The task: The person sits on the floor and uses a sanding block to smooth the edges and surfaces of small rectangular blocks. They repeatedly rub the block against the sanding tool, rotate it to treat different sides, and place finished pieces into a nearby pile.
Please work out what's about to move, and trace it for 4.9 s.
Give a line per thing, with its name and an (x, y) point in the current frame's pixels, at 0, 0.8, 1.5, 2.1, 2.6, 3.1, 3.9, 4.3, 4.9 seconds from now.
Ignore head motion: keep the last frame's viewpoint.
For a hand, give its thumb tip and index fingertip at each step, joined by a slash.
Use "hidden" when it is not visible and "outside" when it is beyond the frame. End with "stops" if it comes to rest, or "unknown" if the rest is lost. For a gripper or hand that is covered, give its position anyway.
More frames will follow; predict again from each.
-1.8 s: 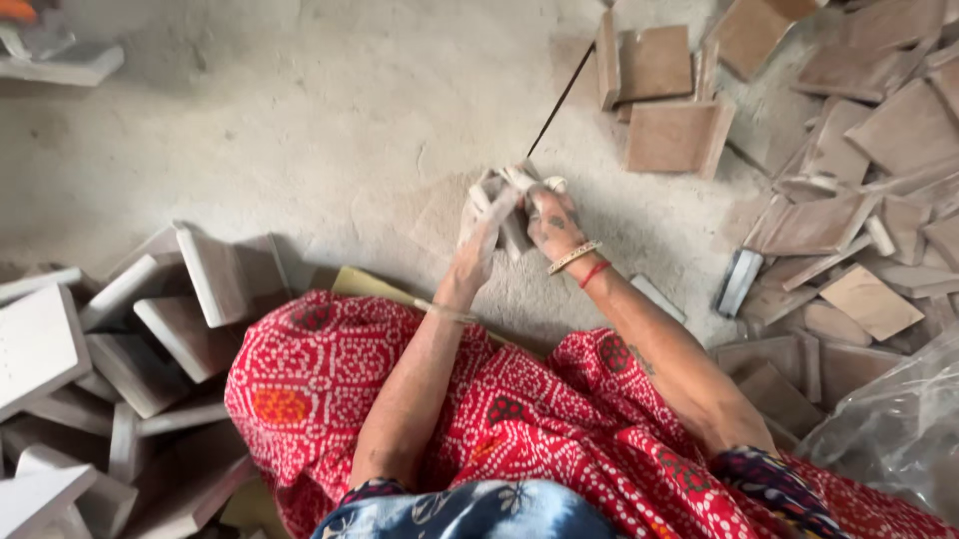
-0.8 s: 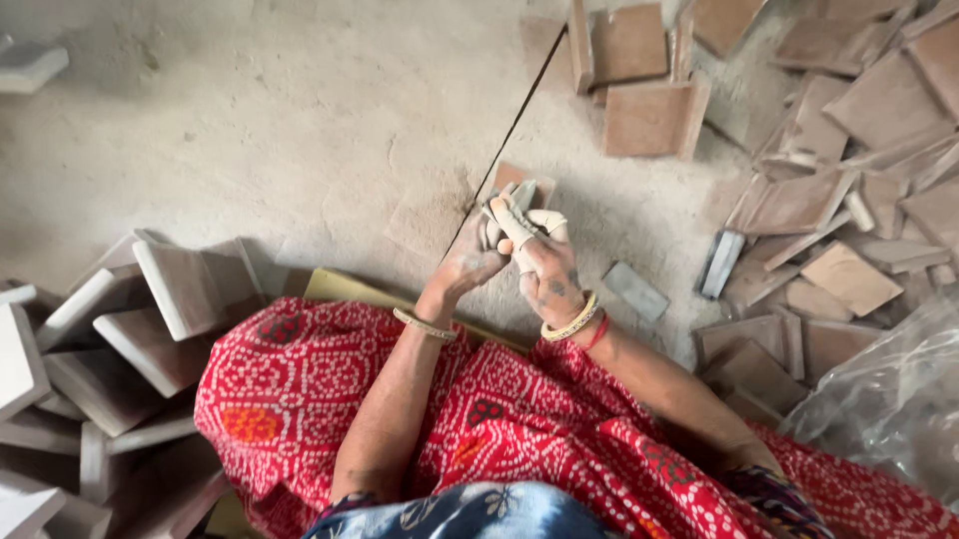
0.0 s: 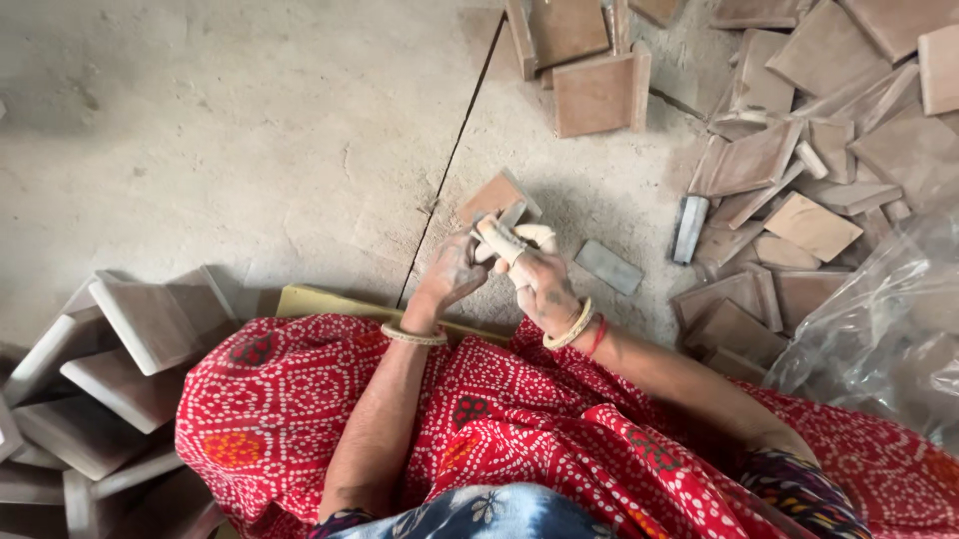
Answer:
T-shaped brown wooden block: (494, 213) (484, 190) (466, 201) (448, 208) (443, 221) (450, 206) (458, 199) (458, 200) (454, 218)
small grey sanding block: (501, 231) (501, 204) (485, 215) (459, 249) (432, 247) (402, 179) (407, 161) (413, 162) (449, 232)
left hand: (480, 268)/(493, 243) (484, 233)/(486, 218) (454, 239)/(462, 213) (432, 241)/(444, 205) (402, 207)/(403, 165) (379, 195)/(406, 167) (389, 183)/(421, 162) (388, 191)/(427, 175) (399, 198)/(414, 184)
right hand: (505, 251)/(488, 228) (523, 235)/(508, 218) (506, 238)/(495, 221) (480, 275)/(475, 247) (457, 279)/(440, 248) (403, 220)/(393, 202) (403, 198)/(407, 200) (414, 201)/(411, 190) (447, 268)/(459, 209)

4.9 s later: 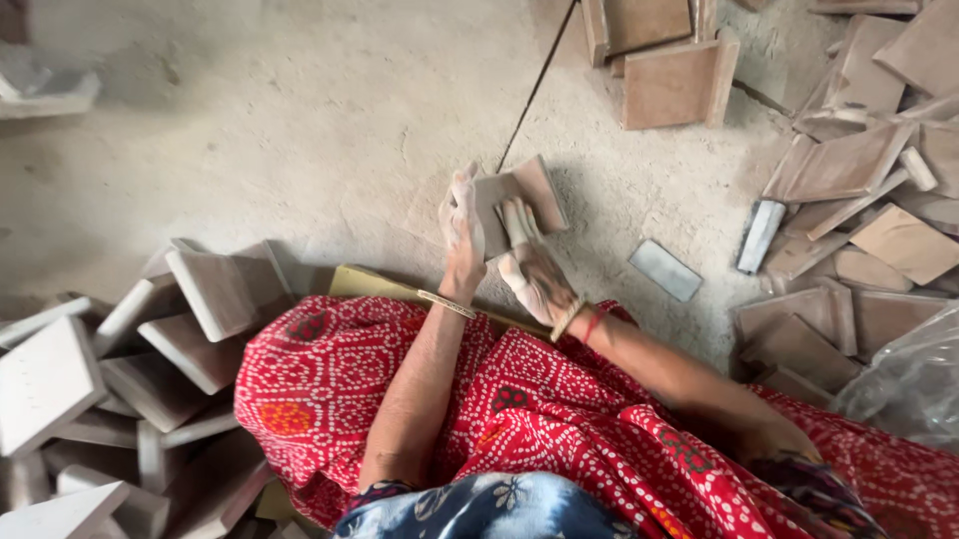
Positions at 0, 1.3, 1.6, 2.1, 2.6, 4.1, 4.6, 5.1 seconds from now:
small grey sanding block: (508, 219) (515, 198) (520, 226) (520, 225) (473, 204) (491, 247) (476, 184) (510, 208)
left hand: (459, 182)/(473, 167) (486, 182)/(484, 186) (482, 180)/(481, 192) (480, 181)/(479, 196) (433, 178)/(480, 161) (426, 188)/(483, 174) (430, 189)/(486, 169) (454, 189)/(491, 177)
right hand: (506, 256)/(518, 195) (521, 213)/(499, 190) (527, 238)/(511, 216) (525, 231)/(516, 219) (488, 211)/(481, 188) (503, 258)/(491, 232) (480, 236)/(475, 212) (515, 237)/(517, 179)

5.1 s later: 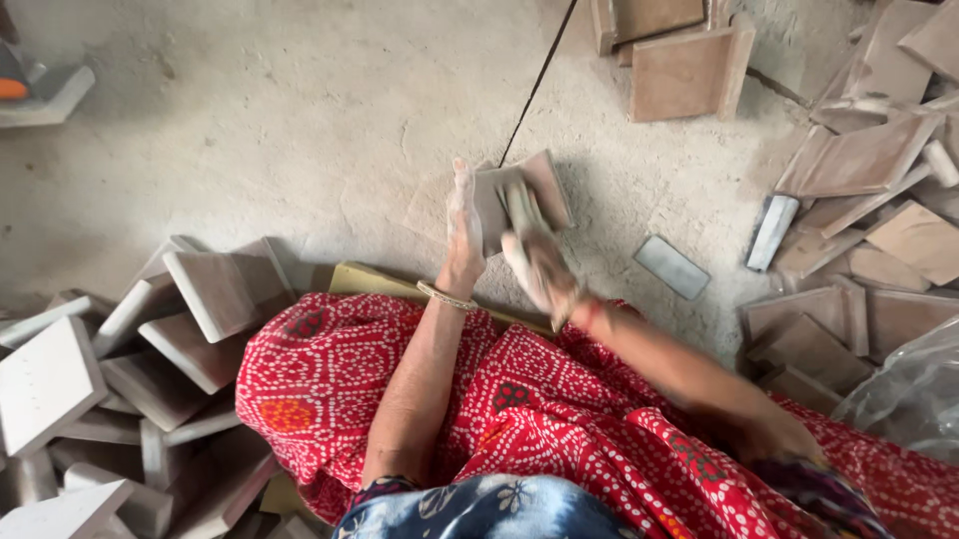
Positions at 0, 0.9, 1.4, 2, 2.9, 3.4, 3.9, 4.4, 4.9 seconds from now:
T-shaped brown wooden block: (517, 199) (504, 203) (516, 193) (511, 188) (521, 185) (489, 193) (490, 187) (493, 183) (503, 191)
small grey sanding block: (509, 202) (503, 158) (519, 162) (519, 159) (563, 167) (544, 165) (521, 169) (524, 162) (518, 152)
left hand: (454, 181)/(493, 168) (509, 185)/(509, 183) (522, 231)/(519, 177) (516, 229)/(513, 178) (505, 191)/(493, 168) (510, 190)/(495, 160) (517, 188)/(510, 156) (517, 186)/(514, 158) (521, 188)/(504, 173)
right hand: (513, 233)/(518, 172) (505, 175)/(498, 162) (516, 187)/(513, 171) (518, 218)/(512, 201) (565, 188)/(561, 159) (549, 192)/(552, 156) (529, 186)/(514, 164) (532, 175)/(515, 154) (539, 175)/(524, 161)

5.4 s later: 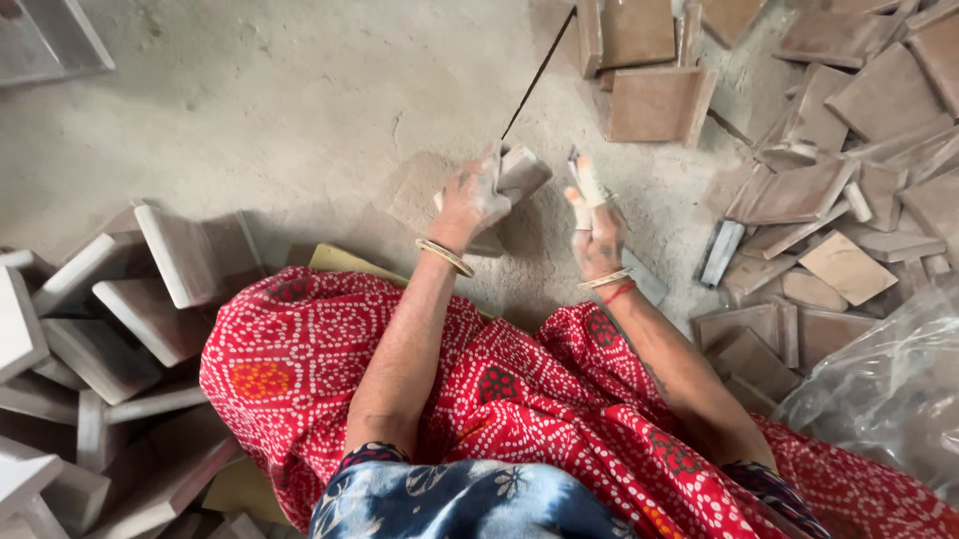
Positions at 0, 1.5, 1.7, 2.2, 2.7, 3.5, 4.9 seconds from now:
T-shaped brown wooden block: (505, 186) (517, 193) (516, 199) (523, 199) (513, 199) (497, 206) (495, 208)
small grey sanding block: (575, 165) (529, 151) (534, 157) (554, 143) (541, 188) (519, 173) (523, 174)
left hand: (514, 190)/(499, 144) (525, 211)/(509, 190) (542, 229)/(485, 187) (546, 249)/(501, 194) (544, 255)/(478, 172) (530, 235)/(494, 186) (519, 237)/(479, 190)
right hand: (582, 208)/(578, 183) (555, 197)/(542, 169) (557, 204)/(541, 165) (570, 185)/(560, 170) (544, 182)/(557, 152) (513, 196)/(518, 179) (514, 190)/(523, 196)

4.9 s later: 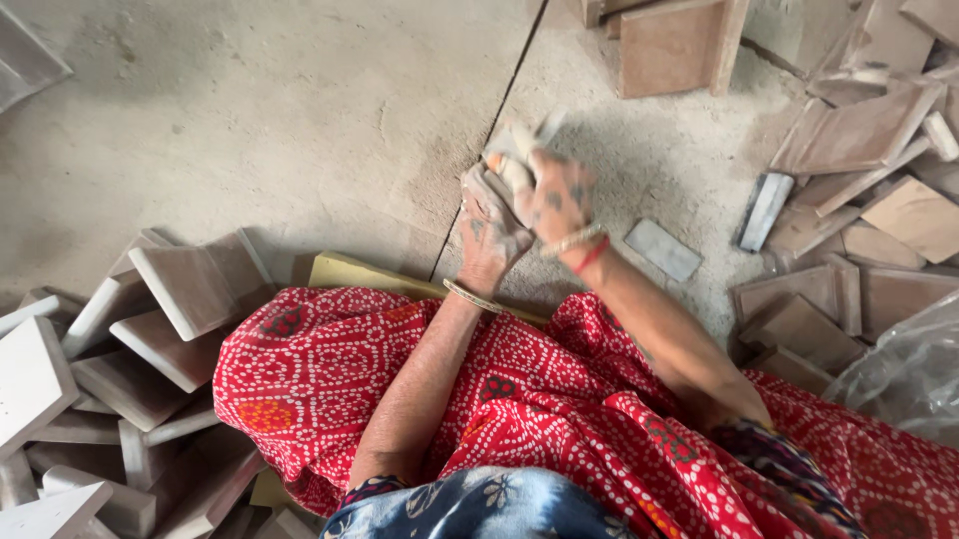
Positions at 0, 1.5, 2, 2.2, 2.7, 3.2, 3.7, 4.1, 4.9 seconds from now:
T-shaped brown wooden block: (503, 183) (509, 178) (508, 178) (506, 177) (506, 189) (510, 184) (511, 180) (529, 179) (510, 161)
small grey sanding block: (530, 141) (537, 140) (538, 138) (538, 137) (526, 152) (528, 120) (538, 140) (554, 118) (585, 54)
left hand: (533, 211)/(484, 165) (537, 206)/(498, 162) (547, 205)/(500, 170) (533, 200)/(490, 167) (523, 205)/(488, 177) (541, 221)/(504, 169) (525, 216)/(491, 175) (540, 223)/(499, 171) (510, 214)/(472, 169)
right hand: (522, 160)/(534, 165) (526, 162)/(532, 150) (530, 170)/(535, 161) (523, 177)/(525, 161) (524, 168)/(531, 159) (533, 155)/(534, 140) (522, 167)/(532, 149) (554, 141)/(556, 132) (576, 74)/(586, 65)

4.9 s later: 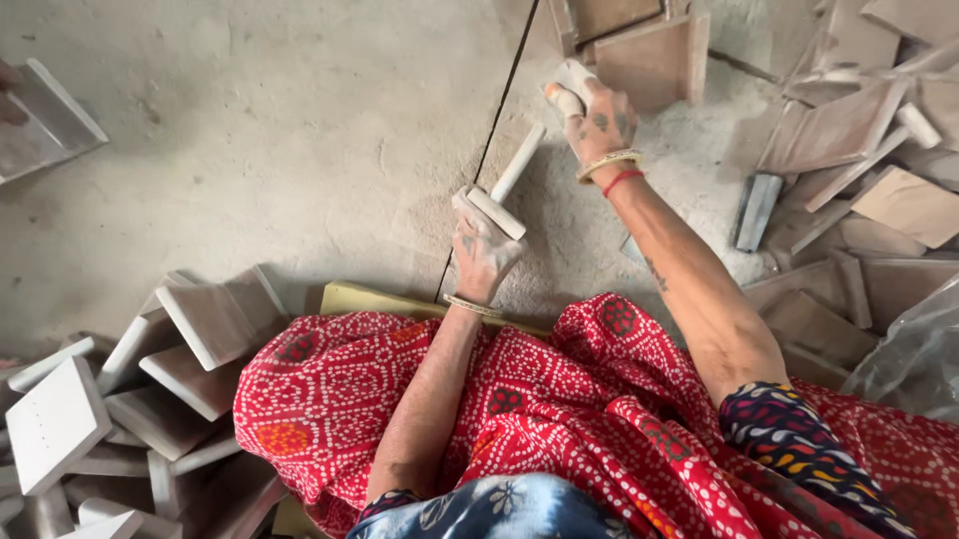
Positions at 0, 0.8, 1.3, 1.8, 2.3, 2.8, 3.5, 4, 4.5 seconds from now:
T-shaped brown wooden block: (506, 186) (479, 205) (505, 200) (481, 224) (502, 206) (498, 211) (481, 221) (492, 209) (498, 198)
small grey sanding block: (568, 81) (492, 150) (546, 194) (489, 184) (506, 151) (505, 163) (482, 188) (507, 168) (533, 157)
left hand: (510, 235)/(470, 196) (481, 222)/(484, 199) (504, 213)/(494, 176) (494, 243)/(491, 221) (504, 243)/(481, 230) (485, 252)/(478, 233) (487, 252)/(486, 234) (485, 242)/(483, 216) (491, 242)/(480, 210)
right hand: (561, 100)/(570, 91) (483, 161)/(480, 159) (538, 166)/(530, 153) (488, 195)/(490, 180) (522, 174)/(527, 172) (535, 183)/(531, 173) (502, 200)/(506, 185) (489, 190)/(504, 181) (552, 171)/(563, 166)

